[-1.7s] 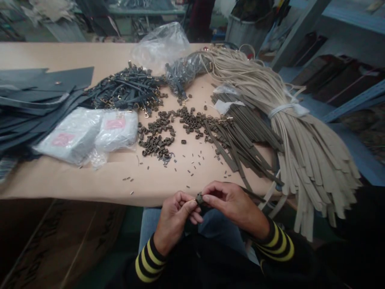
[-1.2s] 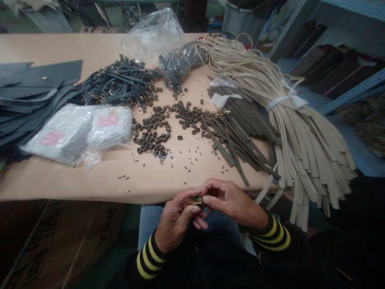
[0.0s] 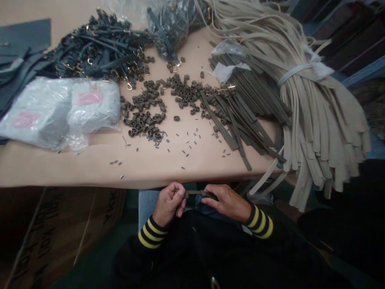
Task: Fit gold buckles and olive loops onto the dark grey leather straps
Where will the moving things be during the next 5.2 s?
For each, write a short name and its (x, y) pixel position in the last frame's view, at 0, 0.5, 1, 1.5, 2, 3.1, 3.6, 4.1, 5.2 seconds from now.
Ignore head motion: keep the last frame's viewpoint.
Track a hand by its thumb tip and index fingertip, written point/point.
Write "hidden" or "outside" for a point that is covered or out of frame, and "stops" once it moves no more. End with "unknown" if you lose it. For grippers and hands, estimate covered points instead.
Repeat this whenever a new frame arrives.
dark leather strap with gold buckle and loops: (199, 193) (200, 199) (204, 199) (204, 204) (202, 206) (205, 197) (205, 202) (205, 207) (204, 215)
left hand: (186, 188)/(184, 194) (192, 194)/(190, 198) (197, 199)/(195, 199) (196, 200)/(193, 200) (198, 204)/(197, 205) (199, 199)/(198, 199) (197, 203)/(196, 206) (198, 207)/(197, 210) (196, 213)/(196, 215)
right hand: (203, 200)/(205, 201) (193, 206)/(192, 200) (198, 203)/(199, 202) (204, 211)/(206, 213) (203, 209)/(210, 217) (202, 199)/(206, 207) (209, 207)/(209, 214) (206, 211)/(214, 222) (206, 219)/(211, 225)

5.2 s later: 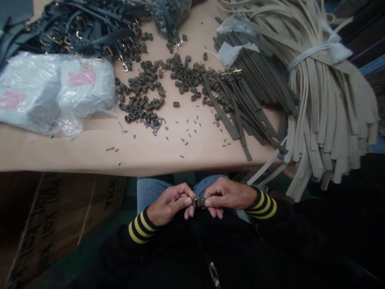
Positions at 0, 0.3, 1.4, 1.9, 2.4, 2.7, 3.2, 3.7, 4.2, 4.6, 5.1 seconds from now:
dark leather strap with gold buckle and loops: (202, 202) (202, 200) (205, 191) (202, 194) (201, 201) (202, 200) (203, 197) (204, 196) (208, 198) stops
left hand: (193, 200)/(194, 203) (195, 198)/(194, 201) (191, 193)/(192, 194) (193, 198)/(192, 197) (190, 201)/(190, 206) (199, 207)/(188, 206) (199, 203)/(191, 202) (200, 202)/(191, 202) (195, 200)/(187, 200) (195, 201)/(187, 201) (197, 203)/(192, 207)
right hand: (203, 206)/(207, 212) (203, 205)/(206, 210) (203, 196)/(199, 191) (205, 196)/(203, 198) (207, 202)/(208, 201) (206, 202)/(208, 201) (207, 199)/(208, 199) (207, 201)/(207, 200) (209, 206)/(202, 192) (212, 205)/(214, 211) (203, 202)/(202, 201)

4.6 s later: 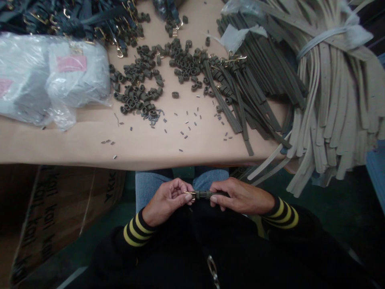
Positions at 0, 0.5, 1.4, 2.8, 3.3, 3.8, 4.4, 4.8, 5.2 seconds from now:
dark leather strap with gold buckle and loops: (206, 195) (205, 195) (204, 194) (201, 191) (209, 162) hidden hidden hidden hidden
dark leather strap: hidden hidden hidden hidden hidden hidden (271, 63) (201, 146) (201, 181)
left hand: (193, 196)/(185, 196) (196, 198)/(190, 202) (195, 197)/(188, 199) (195, 193)/(204, 194) (201, 165)/(209, 161) (180, 121)/(183, 114) (174, 120)/(178, 116) (187, 130)/(188, 142) (188, 164)/(188, 170)
right hand: (211, 200)/(212, 206) (202, 197)/(201, 195) (210, 198)/(214, 206) (203, 196)/(209, 202) (216, 162)/(212, 168) (254, 54)/(253, 60) (274, 55)/(280, 63) unknown

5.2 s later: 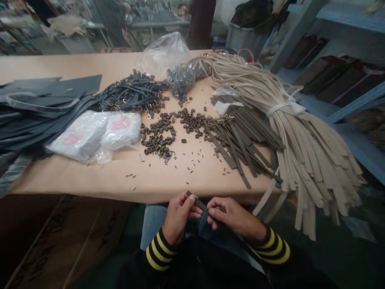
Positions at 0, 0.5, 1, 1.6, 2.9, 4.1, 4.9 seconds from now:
dark leather strap: (208, 211) (199, 207) (193, 205) (205, 209) (205, 216) (200, 214) (203, 219)
small metal keeper ring: hidden hidden hidden hidden (252, 223) (198, 213) (196, 219)
left hand: (196, 194)/(196, 200) (192, 196)/(193, 205) (158, 197)/(157, 201) (200, 204)/(201, 207) (163, 201)/(159, 211) (196, 207)/(196, 211) (191, 216)/(195, 220)
right hand: (208, 211)/(211, 216) (199, 209)/(201, 209) (229, 212)/(232, 216) (210, 213)/(216, 215) (251, 220)/(248, 222) (199, 216)/(200, 217) (199, 226)/(199, 228)

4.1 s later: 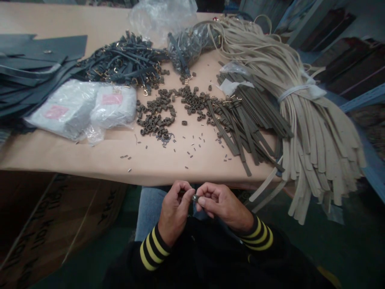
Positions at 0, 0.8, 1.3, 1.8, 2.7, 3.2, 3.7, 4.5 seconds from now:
dark leather strap: (197, 198) (200, 203) (188, 193) (198, 192) (191, 191) (193, 174) (194, 174) (200, 189)
olive loop: hidden hidden hidden hidden hidden (141, 130) (174, 163) (195, 185)
small metal keeper ring: (196, 197) (192, 203) (192, 195) (184, 189) hidden hidden hidden hidden
left hand: (194, 191)/(193, 195) (188, 200)/(191, 204) (182, 189)/(185, 198) (175, 183)/(177, 197) (187, 191)/(190, 201) (143, 135)/(145, 133) (172, 157)/(173, 162) (199, 182)/(195, 190)
right hand: (197, 201)/(198, 201) (196, 210)/(196, 212) (192, 197)/(194, 197) (215, 199)/(214, 201) (189, 190)/(195, 201) (193, 175)/(195, 185) (195, 176)/(195, 187) (194, 188)/(191, 185)

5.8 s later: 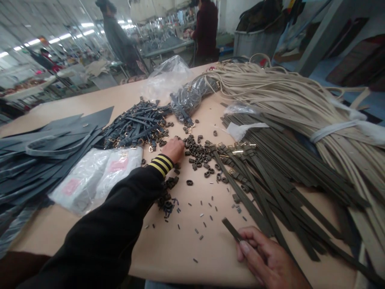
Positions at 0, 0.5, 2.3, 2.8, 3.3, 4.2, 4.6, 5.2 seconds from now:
dark leather strap: (237, 236) (238, 236) (240, 244) (246, 253) (242, 246) (238, 237) (238, 238) (211, 271)
gold buckle: hidden (179, 150) hidden hidden hidden (153, 171) (157, 165) (196, 259)
left hand: (180, 147)/(183, 148) (181, 151)/(178, 154) unknown
right hand: (238, 241)/(236, 247) (238, 242)/(236, 249) (232, 251)/(227, 249) (237, 258)/(231, 257) (235, 255)/(228, 253) (228, 245)/(230, 255) (227, 243)/(226, 247) (213, 284)/(197, 260)

